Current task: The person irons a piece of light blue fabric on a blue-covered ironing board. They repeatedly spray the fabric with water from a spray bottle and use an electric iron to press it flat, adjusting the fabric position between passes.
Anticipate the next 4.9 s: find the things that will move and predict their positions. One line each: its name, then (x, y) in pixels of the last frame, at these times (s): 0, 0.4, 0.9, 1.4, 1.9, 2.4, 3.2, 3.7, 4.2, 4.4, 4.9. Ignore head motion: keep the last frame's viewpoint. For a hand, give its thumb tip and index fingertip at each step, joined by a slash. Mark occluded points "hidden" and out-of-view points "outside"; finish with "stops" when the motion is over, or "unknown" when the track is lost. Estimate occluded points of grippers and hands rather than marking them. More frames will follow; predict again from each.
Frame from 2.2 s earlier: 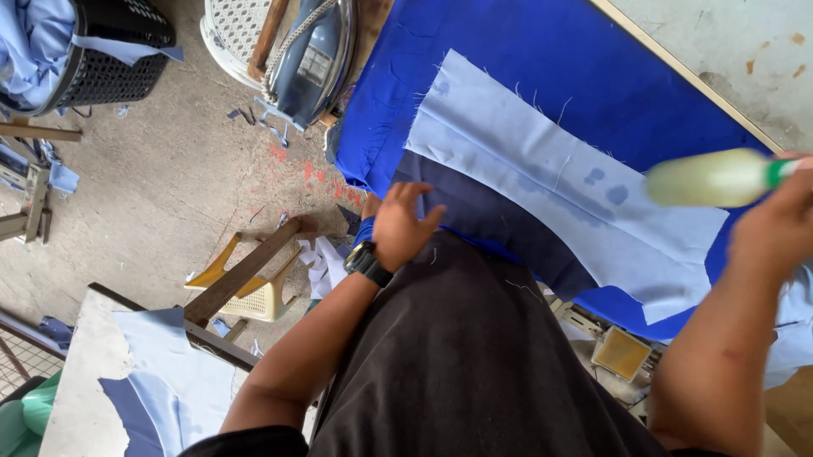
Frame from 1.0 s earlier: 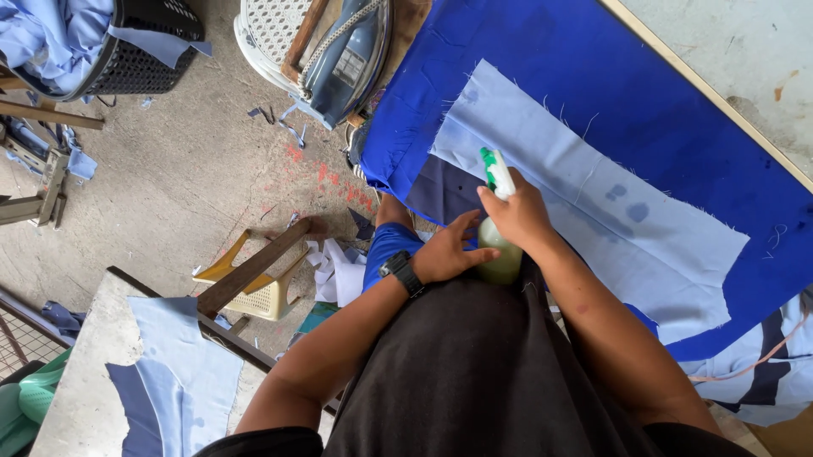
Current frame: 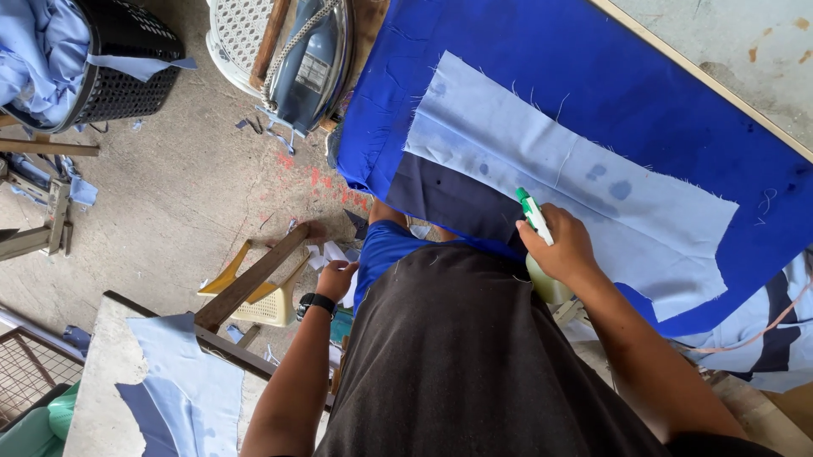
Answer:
spray bottle with green and white nozzle: (542, 251) (552, 258) (555, 261) (568, 275) (576, 281) (602, 297) (586, 282) (578, 275) (548, 252) (564, 226) outside
left hand: (357, 259)/(346, 261) (361, 256)/(350, 258) (363, 255)/(353, 257) (367, 253)/(355, 254) (369, 249)/(357, 251) (372, 247)/(360, 248) (368, 249)/(358, 250) (364, 250)/(354, 252) (351, 251)/(341, 253) (335, 238)/(327, 241) (239, 100)/(231, 97)
right hand: (519, 225)/(531, 222) (521, 229)/(535, 215) (528, 238)/(546, 220) (549, 250)/(561, 248) (561, 251)/(574, 260) (602, 261)/(608, 273) (569, 249)/(583, 254) (557, 238)/(575, 244) (525, 217)/(541, 223) (534, 184)/(555, 180) outside

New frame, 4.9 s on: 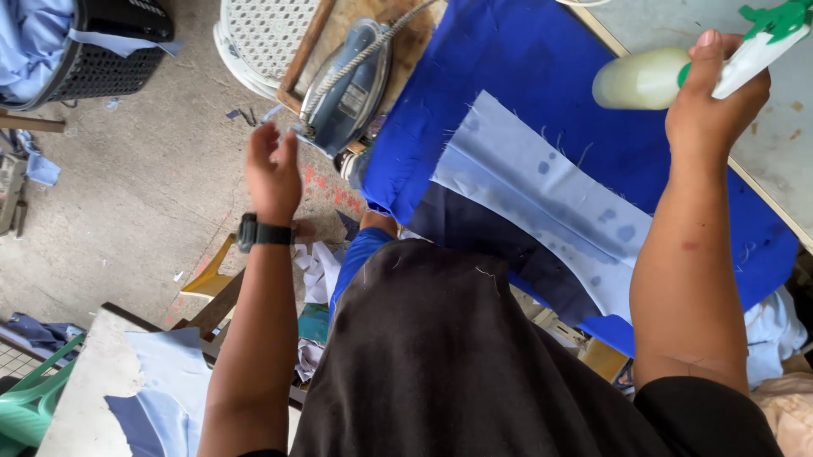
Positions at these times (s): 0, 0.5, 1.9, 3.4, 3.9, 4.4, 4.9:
spray bottle with green and white nozzle: (680, 76) (660, 75) (648, 97) stops
blue and chrome electric iron: (347, 91) (358, 82) (621, 289) (578, 247) (560, 237) (535, 207) (512, 189)
light blue fabric piece with navy panel: (559, 218) (559, 218) (554, 218) (562, 209) (566, 207) (572, 206) (580, 219)
left hand: (289, 132)/(277, 125) (359, 83)/(347, 82) (459, 155)/(446, 146) (458, 156)/(444, 159) (453, 151)/(451, 151) (455, 149)/(454, 145) (451, 146)/(448, 139)
right hand: (713, 36)/(701, 53) (665, 82)/(725, 67) (623, 297)/(627, 275) (564, 256)/(575, 233) (540, 247)/(561, 221) (515, 218)/(539, 192) (489, 194)/(516, 175)

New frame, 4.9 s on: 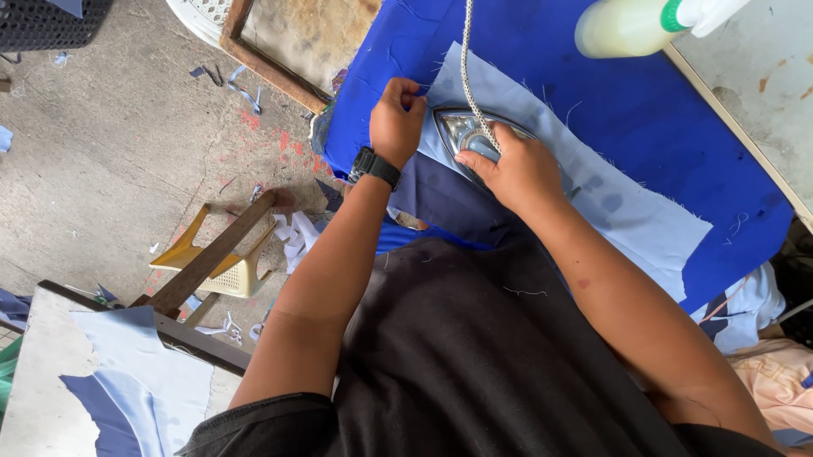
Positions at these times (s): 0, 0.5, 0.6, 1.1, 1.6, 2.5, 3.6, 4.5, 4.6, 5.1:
blue and chrome electric iron: (489, 150) (483, 140) (492, 145) (475, 132) (479, 107) (633, 289) (621, 262) (576, 212) (594, 226) (553, 191)
light blue fabric piece with navy panel: (565, 184) (563, 184) (570, 187) (561, 183) (533, 192) (574, 200) (577, 201) (564, 183) (562, 187) (561, 161)
left hand: (421, 99)/(417, 90) (408, 144)/(398, 131) (407, 144)/(399, 131) (407, 143)/(400, 131) (406, 134)/(397, 128) (419, 109)/(413, 107) (424, 98)/(415, 114) (433, 100)/(422, 108) (428, 101)/(421, 110) (423, 97)/(417, 113)
right hand: (460, 153)/(492, 132) (447, 147)/(480, 119) (457, 153)/(491, 124) (438, 142)/(476, 111) (456, 97)/(487, 101) (629, 296)/(641, 272) (606, 274)/(624, 247) (551, 224)/(579, 201) (569, 241)/(594, 214) (519, 206)/(550, 171)

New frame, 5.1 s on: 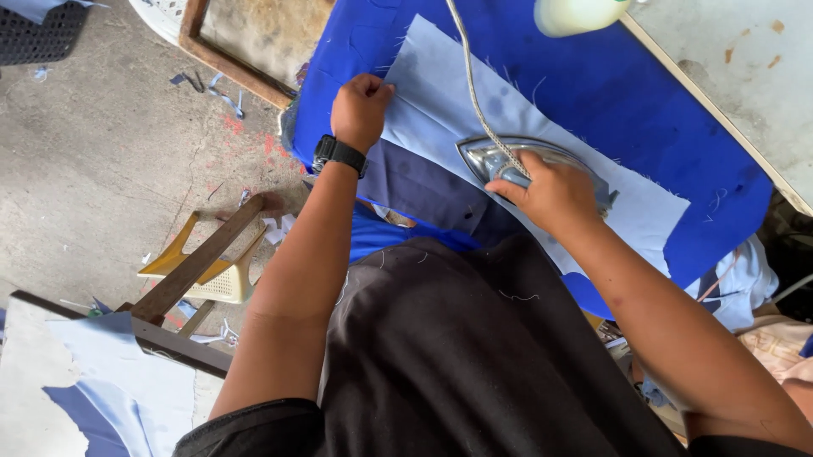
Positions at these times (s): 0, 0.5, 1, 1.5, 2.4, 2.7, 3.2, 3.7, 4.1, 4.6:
blue and chrome electric iron: (526, 175) (554, 181) (529, 196) (473, 146) (306, 25) (245, 16) (257, 15) stops
light blue fabric piece with navy panel: (523, 140) (505, 160) (511, 157) (528, 154) (498, 163) (498, 163) (498, 163) (533, 176) (559, 162) (548, 154)
left hand: (388, 86)/(382, 102) (392, 89)/(380, 102) (390, 88)/(383, 103) (386, 83)/(380, 99) (274, 208)/(274, 208) (255, 213)/(255, 212) (314, 136)/(307, 123) (410, 43)/(416, 35) (419, 12)/outside (372, 153)/(348, 143)
right hand: (489, 190)/(519, 154) (532, 183)/(551, 163) (496, 206)/(518, 187) (432, 152)/(470, 131) outside outside (401, 107)/(409, 87) (648, 199)/(656, 187) (687, 179)/(706, 168) (583, 253)/(578, 263)

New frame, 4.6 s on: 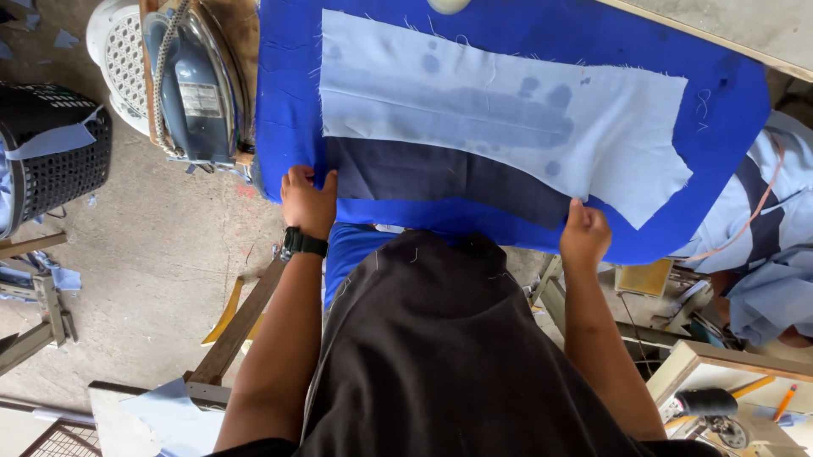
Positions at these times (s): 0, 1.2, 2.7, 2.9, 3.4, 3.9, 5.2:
spray bottle with green and white nozzle: (448, 5) (448, 5) hidden (364, 163) (387, 244) (406, 257) (469, 256)
left hand: (335, 177)/(310, 175) (341, 182)/(332, 185) (354, 233)/(327, 211) (388, 243)/(325, 196) (395, 286)/(384, 243) (302, 298)/(295, 297) (297, 287)/(294, 288)
right hand: (575, 205)/(575, 216) (558, 220)/(583, 213) unknown

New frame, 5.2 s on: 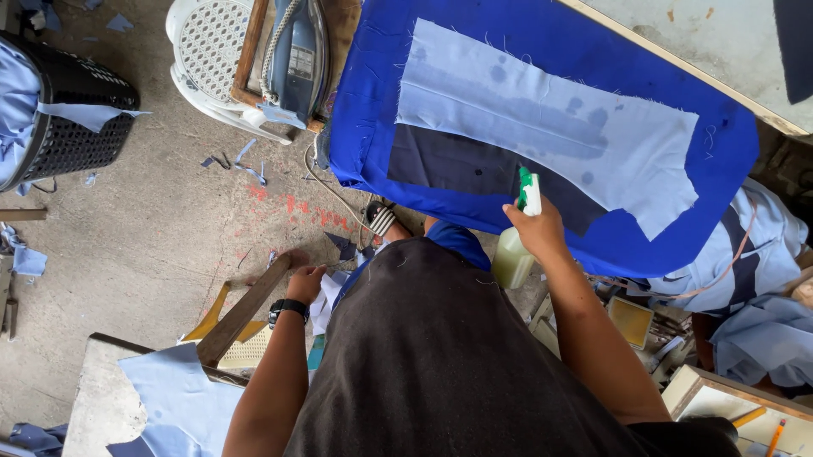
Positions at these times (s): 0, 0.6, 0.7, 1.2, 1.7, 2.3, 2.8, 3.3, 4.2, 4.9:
spray bottle with green and white nozzle: (520, 235) (532, 246) (532, 249) (550, 263) (559, 270) (549, 261) (541, 255) (539, 251) (533, 241) outside
right hand: (506, 209)/(516, 206) (523, 222)/(534, 219) (525, 223)/(536, 218) (551, 234)/(559, 238) (569, 243)/(575, 250) (557, 232)/(564, 237) (544, 224)/(551, 227) (538, 220)/(546, 221) (524, 210)/(534, 210) outside

